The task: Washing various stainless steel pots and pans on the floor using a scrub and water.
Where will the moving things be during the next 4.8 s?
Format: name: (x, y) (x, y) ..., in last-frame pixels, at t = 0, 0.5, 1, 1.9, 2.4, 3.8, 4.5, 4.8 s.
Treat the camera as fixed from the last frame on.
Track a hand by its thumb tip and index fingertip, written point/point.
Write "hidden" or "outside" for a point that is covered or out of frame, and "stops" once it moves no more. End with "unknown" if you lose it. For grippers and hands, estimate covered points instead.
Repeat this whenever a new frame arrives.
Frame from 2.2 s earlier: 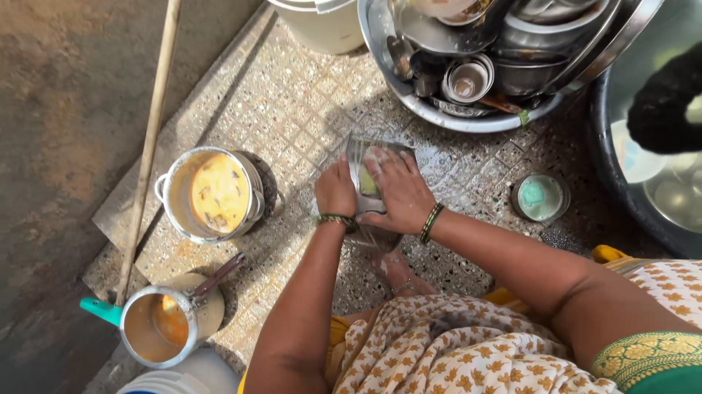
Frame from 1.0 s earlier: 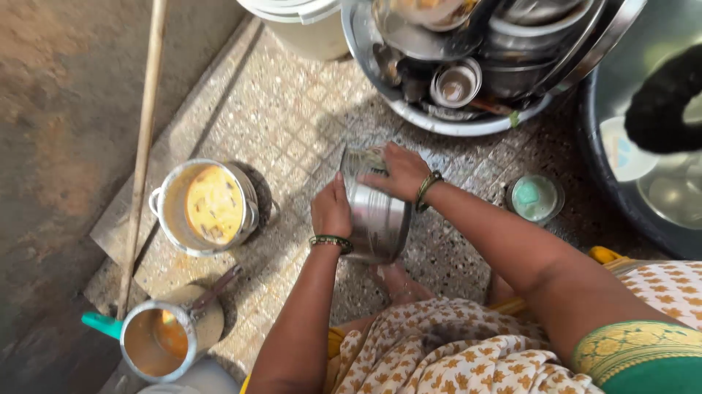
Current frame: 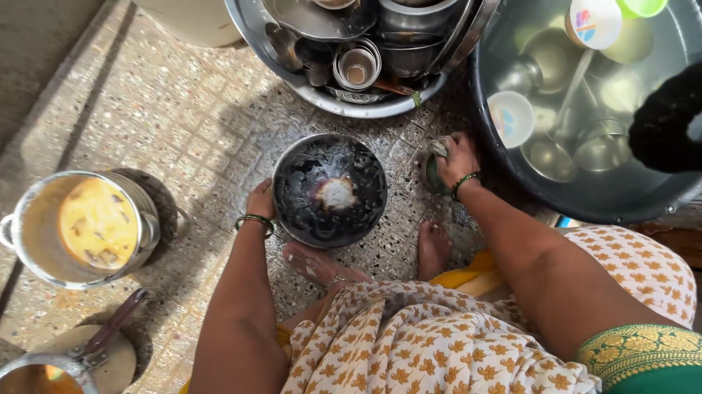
steel pot with blackened bottom: (329, 190) (341, 193) (339, 191) (333, 180) (333, 180) (351, 175) (367, 180) (377, 177)
yellow-green scrub pad: (439, 150) (427, 173) (435, 160) (353, 163) (353, 163) (336, 206) hidden hidden
left hand: (274, 188)/(271, 180) (282, 212)/(290, 196) (285, 218)/(288, 196) (251, 188)/(243, 171) (257, 187)/(248, 170) (300, 227)/(301, 196) (317, 235)/(318, 208) (322, 231)/(324, 209)
right hand: (438, 156)/(442, 141) (431, 177)/(421, 167) (436, 163)/(437, 156) (517, 113)/(512, 113) (478, 106)/(465, 127) (344, 214)/(326, 195) (289, 173)/(280, 163) (344, 221)/(328, 199)

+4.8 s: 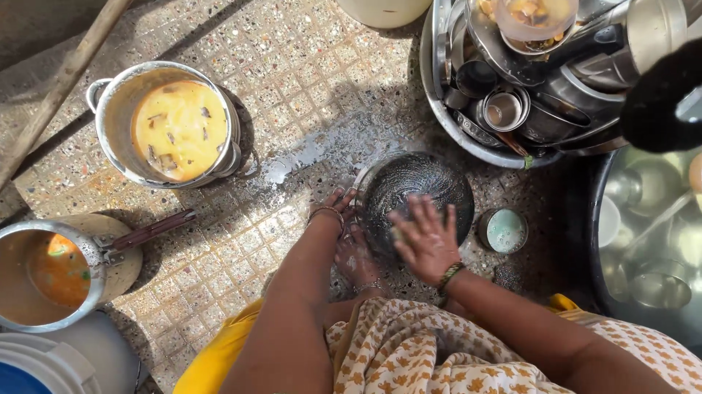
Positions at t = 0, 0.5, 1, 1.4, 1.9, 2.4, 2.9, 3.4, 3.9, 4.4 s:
right hand: (398, 239)/(393, 211) (415, 221)/(414, 193) (399, 189)/(398, 159) (365, 184)/(358, 166) (357, 210)/(344, 190) (424, 153)/(428, 136) (374, 179)/(370, 153) (355, 226)/(342, 196) (351, 227)/(342, 195) (354, 232)/(342, 202)

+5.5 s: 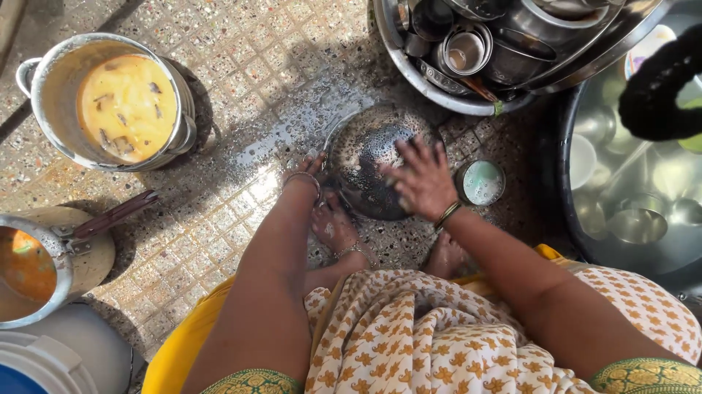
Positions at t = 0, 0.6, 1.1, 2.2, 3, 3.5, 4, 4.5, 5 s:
steel pot with blackened bottom: (382, 162) (372, 154) (367, 159) (367, 162) stops
yellow-green scrub pad: hidden (414, 152) (400, 175) (408, 182) hidden hidden hidden hidden hidden
left hand: (332, 195)/(329, 175) (313, 179)/(321, 161) (361, 202)/(326, 119) (355, 206)/(328, 118) (354, 205)/(330, 119) stops
right hand: (395, 186)/(380, 165) (411, 140)/(403, 118) (415, 150)/(426, 134) (416, 171)/(422, 156) (360, 144)/(367, 107) (368, 137)/(376, 106) (372, 130)/(380, 98) (366, 127)/(376, 96) (379, 112)/(385, 92)

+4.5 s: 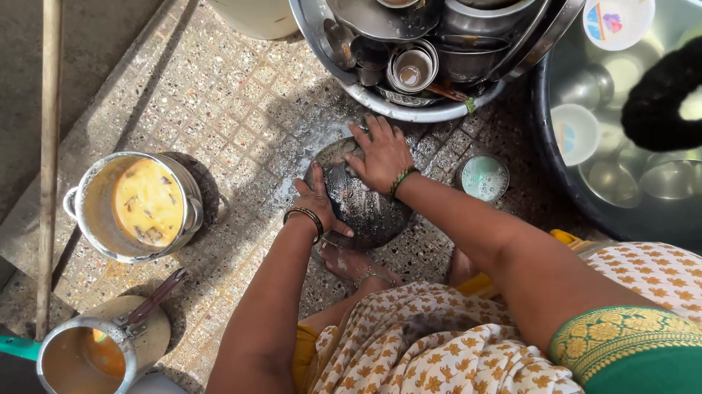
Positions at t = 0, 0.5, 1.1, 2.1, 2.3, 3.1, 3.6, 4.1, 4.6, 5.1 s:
left hand: (353, 239)/(312, 163) (353, 237)/(312, 162) (353, 240)/(313, 164) (354, 239)/(311, 162) (352, 234)/(308, 160) (341, 235)/(297, 162) (346, 239)/(303, 163) stops
right hand: (348, 163)/(351, 130) (356, 145)/(361, 122) (364, 157)/(369, 132) (378, 149)/(377, 129) (367, 197)/(364, 154) (355, 212)/(358, 165) (353, 240)/(342, 199) (340, 219)/(334, 173) (341, 182)/(342, 139) (332, 160)/(334, 123)

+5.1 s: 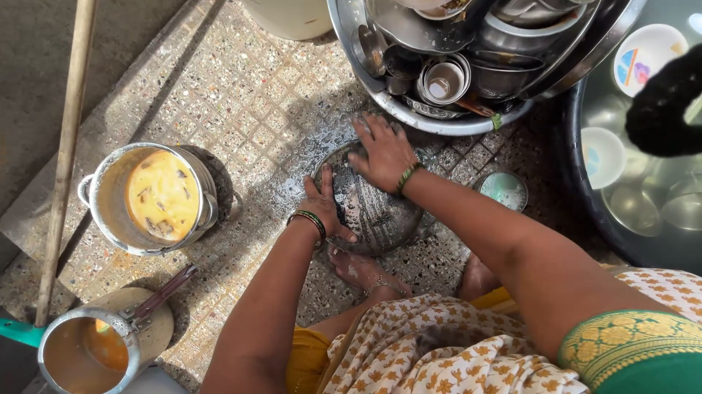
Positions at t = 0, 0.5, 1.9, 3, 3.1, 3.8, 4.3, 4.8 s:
left hand: (356, 244)/(322, 166) (350, 245)/(324, 166) (355, 247)/(330, 164) (357, 244)/(337, 159) stops
right hand: (350, 163)/(354, 127) (341, 149)/(348, 110) (390, 138)/(398, 151) (364, 155)/(359, 124) (366, 178)/(362, 144) (371, 242)/(364, 201) (370, 225)/(365, 185) (375, 237)/(368, 200)

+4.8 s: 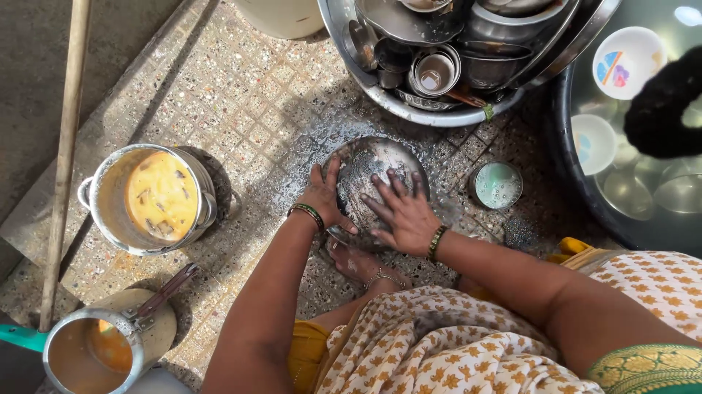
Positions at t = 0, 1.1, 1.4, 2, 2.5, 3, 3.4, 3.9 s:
left hand: (352, 236)/(331, 156) (365, 249)/(329, 170) (362, 247)/(336, 168) (363, 244)/(336, 165) (362, 242)/(336, 162) (364, 244)/(338, 163) (364, 242)/(337, 163) (373, 236)/(308, 190)
right hand: (371, 231)/(364, 195) (356, 131)/(362, 122) (381, 207)/(389, 166) (388, 223)/(371, 183) (370, 235)/(365, 194) (372, 234)/(369, 187) (379, 150)/(377, 137) (389, 133)/(391, 131)

